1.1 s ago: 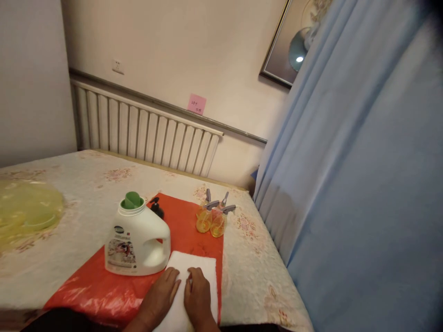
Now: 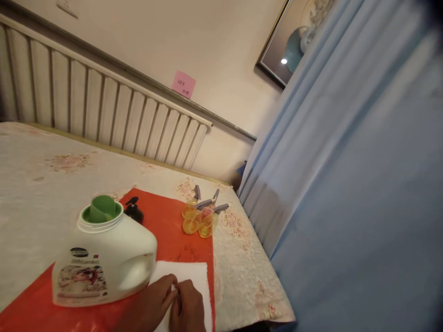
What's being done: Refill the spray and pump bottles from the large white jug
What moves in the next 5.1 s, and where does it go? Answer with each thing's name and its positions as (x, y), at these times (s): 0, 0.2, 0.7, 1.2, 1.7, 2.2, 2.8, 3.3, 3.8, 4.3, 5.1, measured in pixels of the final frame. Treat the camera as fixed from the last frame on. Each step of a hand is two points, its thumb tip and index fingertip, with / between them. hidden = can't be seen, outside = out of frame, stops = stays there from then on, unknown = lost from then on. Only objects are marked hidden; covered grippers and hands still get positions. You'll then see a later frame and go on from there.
yellow ribbed spray bottle: (207, 227) (207, 227) (207, 227) (207, 227) (208, 226) (214, 227) (194, 285) outside outside outside outside
gray spray head with pale green collar: (221, 208) (221, 208) (221, 208) (221, 208) (222, 208) (230, 207) (212, 236) (208, 296) (219, 301) (218, 300) (225, 301)
left hand: (174, 290)/(177, 291) (176, 287)/(176, 289) (173, 296)/(177, 292) (172, 295)/(178, 290) (171, 295)/(178, 288) (171, 297)/(179, 291) (175, 286)/(180, 275) (204, 309)/(212, 297) (214, 319)/(214, 311) (213, 315)/(210, 305) (217, 325)/(215, 300)
right hand: (178, 298)/(173, 294) (178, 297)/(173, 292) (175, 297)/(172, 297) (207, 237)/(219, 229) (203, 226)/(215, 221) (209, 224)/(219, 221) (192, 293)/(199, 261) outside/(183, 322) outside/(191, 325) outside/(192, 323) outside/(195, 314)

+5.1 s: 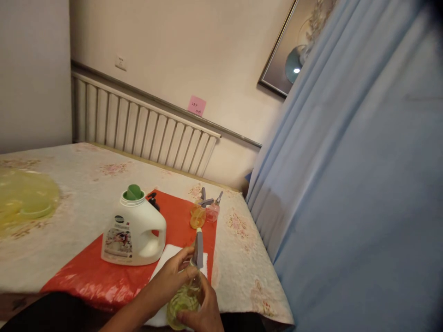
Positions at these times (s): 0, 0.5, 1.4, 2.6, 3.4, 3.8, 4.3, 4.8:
yellow ribbed spray bottle: (184, 303) (184, 305) (184, 306) (187, 302) (186, 302) (185, 302) (194, 264) (181, 237)
gray spray head with pale green collar: (199, 249) (196, 251) (196, 252) (189, 232) (183, 227) (164, 220) (105, 258) (112, 275)
left hand: (197, 271)/(199, 259) (197, 273)/(197, 262) (194, 277)/(198, 263) (196, 248)/(194, 243) (190, 239)/(186, 235) (175, 232)/(175, 227) (121, 260)/(120, 254) (127, 281)/(129, 267)
right hand: (178, 317)/(187, 271) (176, 318)/(188, 273) (179, 322)/(186, 273) (181, 321)/(191, 274) (178, 321)/(190, 275) (178, 321)/(189, 275) (189, 281)/(197, 248) unknown

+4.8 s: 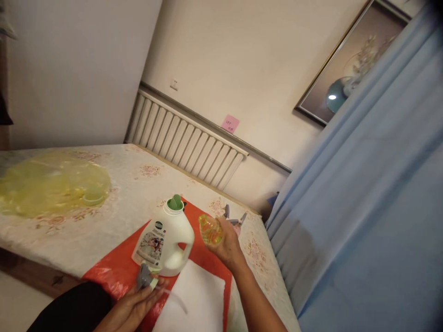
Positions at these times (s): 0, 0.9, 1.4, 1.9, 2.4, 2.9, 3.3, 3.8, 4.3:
yellow ribbed spray bottle: (211, 256) (197, 205) (196, 202) (195, 201) (194, 199) (192, 197) (191, 196) (191, 196) (195, 204)
gray spray head with pale green collar: (145, 278) (142, 284) (143, 284) (143, 284) (143, 284) (143, 284) (143, 283) (143, 284) (156, 270)
left hand: (154, 288)/(155, 272) (153, 292)/(158, 279) (152, 292)/(158, 279) (153, 293)/(155, 284) (153, 292)/(155, 284) (153, 292)/(156, 285) (150, 294)/(154, 283) (154, 292)/(157, 285) unknown

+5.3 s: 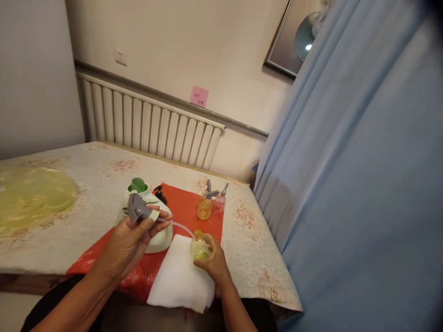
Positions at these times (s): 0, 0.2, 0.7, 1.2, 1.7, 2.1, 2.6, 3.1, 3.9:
yellow ribbed spray bottle: (200, 249) (199, 251) (189, 256) (190, 258) (190, 258) (187, 267) (187, 269) stops
gray spray head with pale green collar: (139, 208) (145, 208) (175, 223) (176, 224) (179, 224) (181, 227) (184, 225) (187, 225) (188, 226)
left hand: (156, 215)/(158, 208) (164, 214)/(165, 207) (187, 235)/(187, 226) (188, 239)/(189, 229) (189, 240)/(191, 232) (189, 242)/(192, 230) (193, 240)/(194, 228) (194, 238)/(196, 227) (195, 238)/(196, 225)
right hand: (196, 262)/(204, 233) (194, 267)/(203, 236) (183, 273)/(193, 238) (183, 276)/(194, 239) (183, 278)/(194, 240) (179, 283)/(190, 244) (180, 283)/(188, 247) stops

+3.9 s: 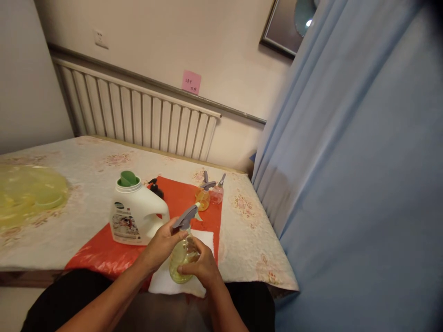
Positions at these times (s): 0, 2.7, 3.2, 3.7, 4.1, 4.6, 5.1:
yellow ribbed spray bottle: (183, 261) (166, 186) stops
gray spray head with pale green collar: (186, 218) (170, 170) stops
yellow ribbed spray bottle: (202, 200) (202, 200) (201, 202) (199, 205) (181, 244) (169, 272) (167, 272)
gray spray head with pink collar: (210, 185) (210, 185) (209, 183) (208, 181) (186, 202) (168, 226) (162, 222)
right hand: (176, 272)/(183, 240) (203, 207)/(211, 202) unknown

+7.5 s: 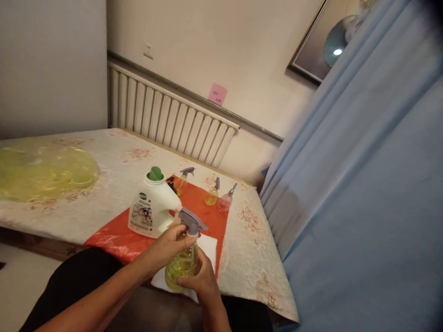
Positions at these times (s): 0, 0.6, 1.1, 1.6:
gray spray head with pink collar: (192, 220) (185, 202) (172, 193) (163, 193)
left hand: (199, 236)/(200, 234) (196, 216)/(196, 217) (191, 210)/(190, 210) (178, 206)/(180, 203)

